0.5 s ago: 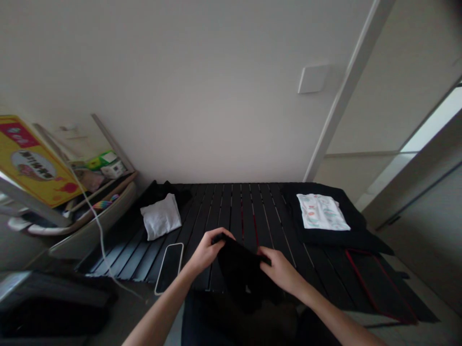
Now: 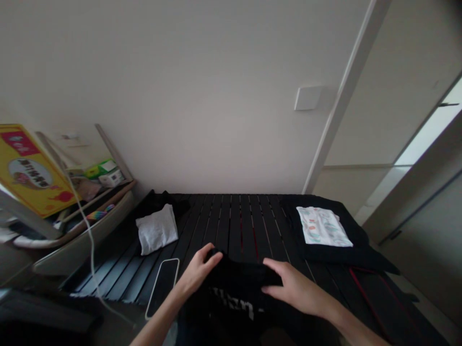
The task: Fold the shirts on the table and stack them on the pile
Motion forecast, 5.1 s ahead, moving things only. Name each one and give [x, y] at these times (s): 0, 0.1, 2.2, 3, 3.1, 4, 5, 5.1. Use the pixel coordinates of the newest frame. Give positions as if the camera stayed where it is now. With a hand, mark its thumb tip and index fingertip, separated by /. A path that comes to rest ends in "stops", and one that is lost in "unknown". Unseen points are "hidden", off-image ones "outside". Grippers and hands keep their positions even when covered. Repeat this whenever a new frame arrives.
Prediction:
black T-shirt with white SUNDAY FUNDAY print: [238, 298] [241, 299] [246, 252] [254, 252] [255, 252] [256, 259] [244, 263] [244, 264]
left hand: [217, 257]/[219, 253] [221, 289]/[221, 271] [210, 237]/[209, 224] [241, 240]/[238, 225] [241, 242]/[238, 227] [244, 289]/[243, 284] [239, 269]/[236, 251] [239, 269]/[236, 251]
right hand: [261, 289]/[254, 273] [271, 280]/[263, 271] unknown

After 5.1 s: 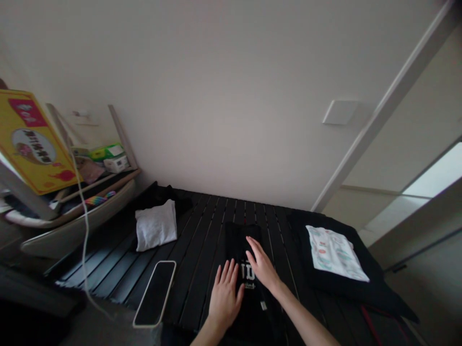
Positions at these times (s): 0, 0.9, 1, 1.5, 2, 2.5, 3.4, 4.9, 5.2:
black T-shirt with white SUNDAY FUNDAY print: [248, 281] [248, 293] [250, 309] [246, 291] [255, 292] [339, 243] [334, 246] stops
light grey buttoned T-shirt: [157, 225] [157, 225] [157, 225] [157, 225] [157, 225] [157, 225] [161, 224] [244, 287] [240, 293]
left hand: [242, 285]/[240, 264] outside outside [223, 270]/[222, 251] [240, 299]/[249, 275] [290, 268]/[295, 241] [155, 239]/[149, 238] [214, 276]/[210, 273] [219, 304]/[219, 306]
right hand: [248, 252]/[246, 238] outside outside [263, 268]/[262, 251] [275, 290]/[257, 273] [348, 245]/[343, 233] [302, 286]/[304, 272] [271, 290]/[267, 287] [273, 284]/[266, 281]

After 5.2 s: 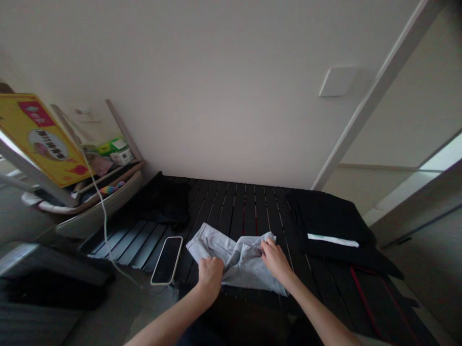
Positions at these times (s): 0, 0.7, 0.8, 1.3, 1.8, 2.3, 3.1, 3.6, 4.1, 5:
light grey buttoned T-shirt: [237, 259] [240, 240] [238, 243] [235, 233] [242, 250] [246, 268] [241, 257] [240, 262] [238, 271] [242, 252]
left hand: [218, 267]/[219, 269] [214, 222]/[217, 226] [209, 217]/[212, 225] [222, 239]/[225, 228] [216, 277]/[225, 257] [227, 238]/[229, 230] [203, 207]/[200, 199] [237, 242]/[232, 226] [235, 246]/[230, 229] [239, 218]/[232, 208]
right hand: [267, 251]/[261, 249] [294, 237]/[294, 242] [298, 230]/[297, 234] [243, 250]/[240, 241] [268, 267]/[272, 279] [260, 248]/[260, 244] [251, 256]/[255, 237] [257, 241]/[255, 245] [255, 264]/[256, 266] [248, 234]/[252, 220]

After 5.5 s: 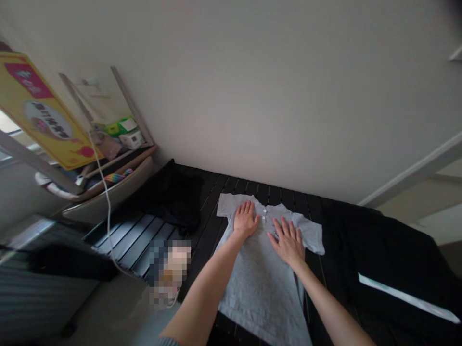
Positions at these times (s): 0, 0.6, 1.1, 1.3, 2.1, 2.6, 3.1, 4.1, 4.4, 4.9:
light grey buttoned T-shirt: [263, 263] [261, 251] [262, 253] [262, 256] [269, 262] [268, 259] [257, 260] [257, 262] [257, 266] [257, 273]
left hand: [259, 216]/[254, 203] [237, 203]/[235, 193] [225, 208]/[229, 203] [221, 210]/[226, 205] [259, 228]/[257, 214] [260, 229]/[257, 214] [251, 225]/[253, 208] [252, 314]/[250, 286] [235, 298]/[245, 297] [237, 316]/[250, 302]
right hand: [270, 234]/[276, 219] [271, 226]/[275, 212] [211, 282]/[211, 253] [217, 285]/[211, 274] [250, 308]/[253, 280] [295, 231]/[300, 226] [250, 213]/[251, 205] [282, 336]/[273, 308] [281, 329]/[269, 309] [260, 290]/[256, 281]

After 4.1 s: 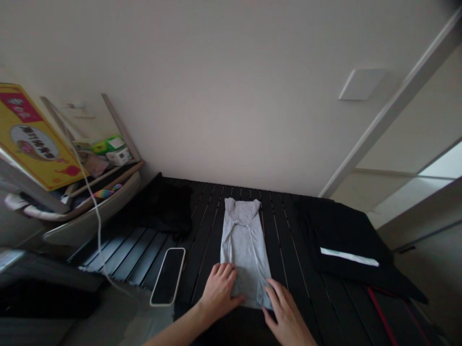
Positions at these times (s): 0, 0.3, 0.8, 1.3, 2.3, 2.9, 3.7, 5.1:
light grey buttoned T-shirt: [245, 252] [244, 252] [244, 258] [245, 260] [246, 262] [244, 259] [248, 287] [305, 239]
left hand: [243, 293]/[240, 271] [228, 282]/[236, 280] [231, 298]/[241, 284] [226, 303]/[241, 289] [234, 313]/[245, 299] [250, 313]/[249, 283] [233, 312]/[233, 313] [297, 241]/[304, 226]
right hand: [268, 308]/[260, 288] [265, 297]/[255, 284] [247, 269]/[243, 264] [227, 218]/[229, 213] [242, 230]/[247, 217] [250, 288]/[248, 263] [282, 315]/[272, 314] [328, 248]/[315, 226]

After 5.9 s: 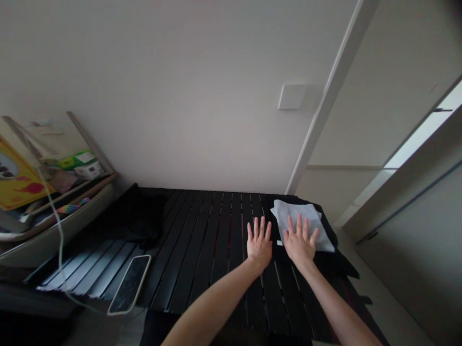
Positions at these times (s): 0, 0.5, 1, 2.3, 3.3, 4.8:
plain black shirt: [137, 216] [137, 216] [155, 232] [206, 245] [207, 258] [212, 225]
left hand: [273, 242]/[271, 223] [168, 236]/[170, 222] [180, 236]/[181, 237] [204, 246]/[213, 236] [193, 292]/[195, 293] [196, 206]/[192, 194]
right hand: [288, 232]/[290, 218] [237, 252]/[242, 238] [237, 254]/[244, 240] [225, 251]/[225, 244] [268, 230]/[266, 226] [225, 205]/[230, 195]

